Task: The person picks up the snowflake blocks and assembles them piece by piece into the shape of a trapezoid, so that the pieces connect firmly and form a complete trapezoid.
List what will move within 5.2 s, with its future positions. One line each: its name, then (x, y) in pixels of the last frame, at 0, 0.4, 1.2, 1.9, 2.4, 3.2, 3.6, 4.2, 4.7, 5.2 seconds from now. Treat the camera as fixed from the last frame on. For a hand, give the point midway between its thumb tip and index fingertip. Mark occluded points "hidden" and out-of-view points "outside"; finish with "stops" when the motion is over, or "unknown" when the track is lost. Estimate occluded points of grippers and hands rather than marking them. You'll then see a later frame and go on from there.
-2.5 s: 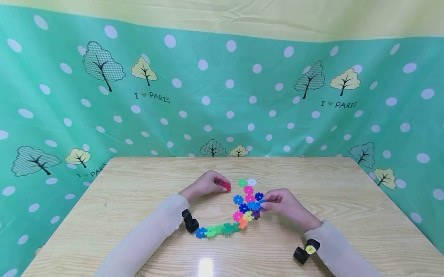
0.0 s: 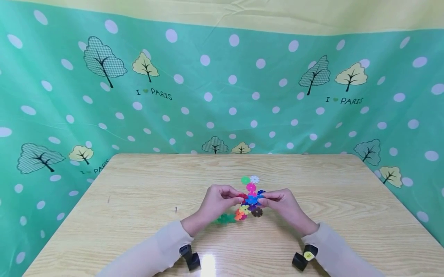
multicolored snowflake block chain: (239, 215) (239, 213) (249, 222) (258, 231) (257, 232) (256, 232) (256, 232) (253, 217) stops
red snowflake block: (243, 198) (243, 196) (252, 205) (259, 215) (259, 215) (258, 215) (257, 214) (253, 199) stops
pink snowflake block: (243, 217) (243, 217) (243, 217) (243, 217) (243, 217) (239, 219) (238, 217) (234, 198) (241, 200) (243, 201)
left hand: (241, 201) (240, 198) (239, 199) (236, 209) (240, 215) (239, 222) (237, 219) (231, 199) (238, 201) (240, 201)
right hand: (256, 200) (256, 198) (256, 205) (263, 215) (262, 215) (261, 216) (260, 214) (258, 201) stops

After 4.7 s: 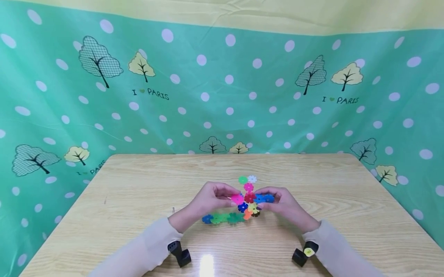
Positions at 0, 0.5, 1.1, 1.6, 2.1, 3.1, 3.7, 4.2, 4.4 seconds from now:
multicolored snowflake block chain: (248, 215) (247, 216) (248, 217) (248, 217) (249, 218) (251, 221) (255, 223) stops
red snowflake block: (250, 198) (249, 199) (250, 199) (250, 199) (252, 203) (255, 207) (260, 208) stops
pink snowflake block: (237, 199) (239, 201) (240, 201) (240, 200) (244, 203) (248, 210) (252, 211) stops
left hand: (235, 200) (237, 201) (238, 202) (239, 203) (242, 205) (246, 213) (233, 197) (235, 195) (237, 197)
right hand: (254, 201) (253, 201) (253, 202) (253, 201) (251, 205) (252, 210) (257, 211) stops

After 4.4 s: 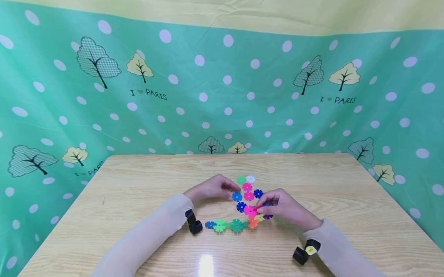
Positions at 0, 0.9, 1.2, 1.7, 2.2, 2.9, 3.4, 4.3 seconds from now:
left hand: (235, 197) (232, 199) (228, 198) (225, 197) (230, 200) (235, 203) (237, 203) (239, 203)

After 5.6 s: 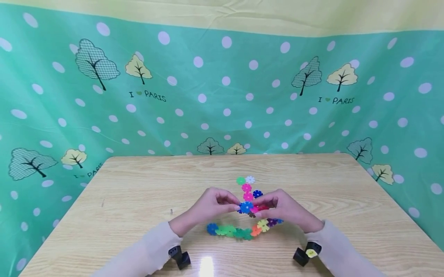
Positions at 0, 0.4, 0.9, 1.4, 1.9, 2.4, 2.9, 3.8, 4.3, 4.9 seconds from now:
dark blue snowflake block: (240, 209) (240, 209) (240, 209) (240, 209) (237, 210) (232, 204) (232, 201) (236, 200) (235, 201) (231, 200)
left hand: (237, 208) (232, 206) (240, 208) (239, 210) (236, 213) (230, 206) (229, 203) (234, 203) (233, 204) (229, 203)

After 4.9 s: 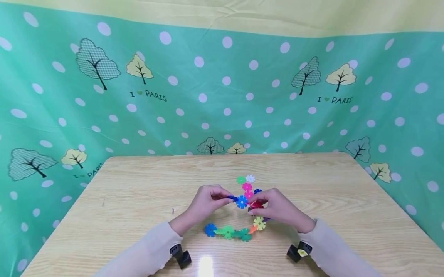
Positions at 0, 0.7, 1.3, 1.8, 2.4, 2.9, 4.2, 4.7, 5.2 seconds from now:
multicolored snowflake block chain: (253, 229) (256, 233) (265, 235) (267, 238) (267, 239) (260, 244) (266, 244) stops
red snowflake block: (257, 205) (259, 205) (261, 205) (262, 206) (262, 207) (262, 223) (268, 224) stops
light blue snowflake block: (241, 202) (244, 204) (246, 206) (246, 209) (247, 209) (246, 210) (253, 217) stops
dark blue snowflake block: (232, 199) (235, 200) (237, 203) (238, 205) (239, 206) (239, 207) (244, 209) stops
left hand: (230, 201) (233, 203) (235, 205) (235, 208) (236, 209) (234, 207) (241, 178) (241, 180) (240, 181)

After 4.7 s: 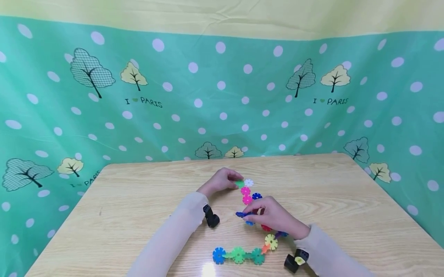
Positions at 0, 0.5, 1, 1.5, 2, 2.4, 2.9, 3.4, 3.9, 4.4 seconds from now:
light green snowflake block: (240, 184) (239, 185) (236, 189) (232, 203) (234, 205) (234, 208) (235, 211) stops
left hand: (239, 184) (238, 185) (233, 189) (229, 202) (231, 205) (233, 207) (234, 211) stops

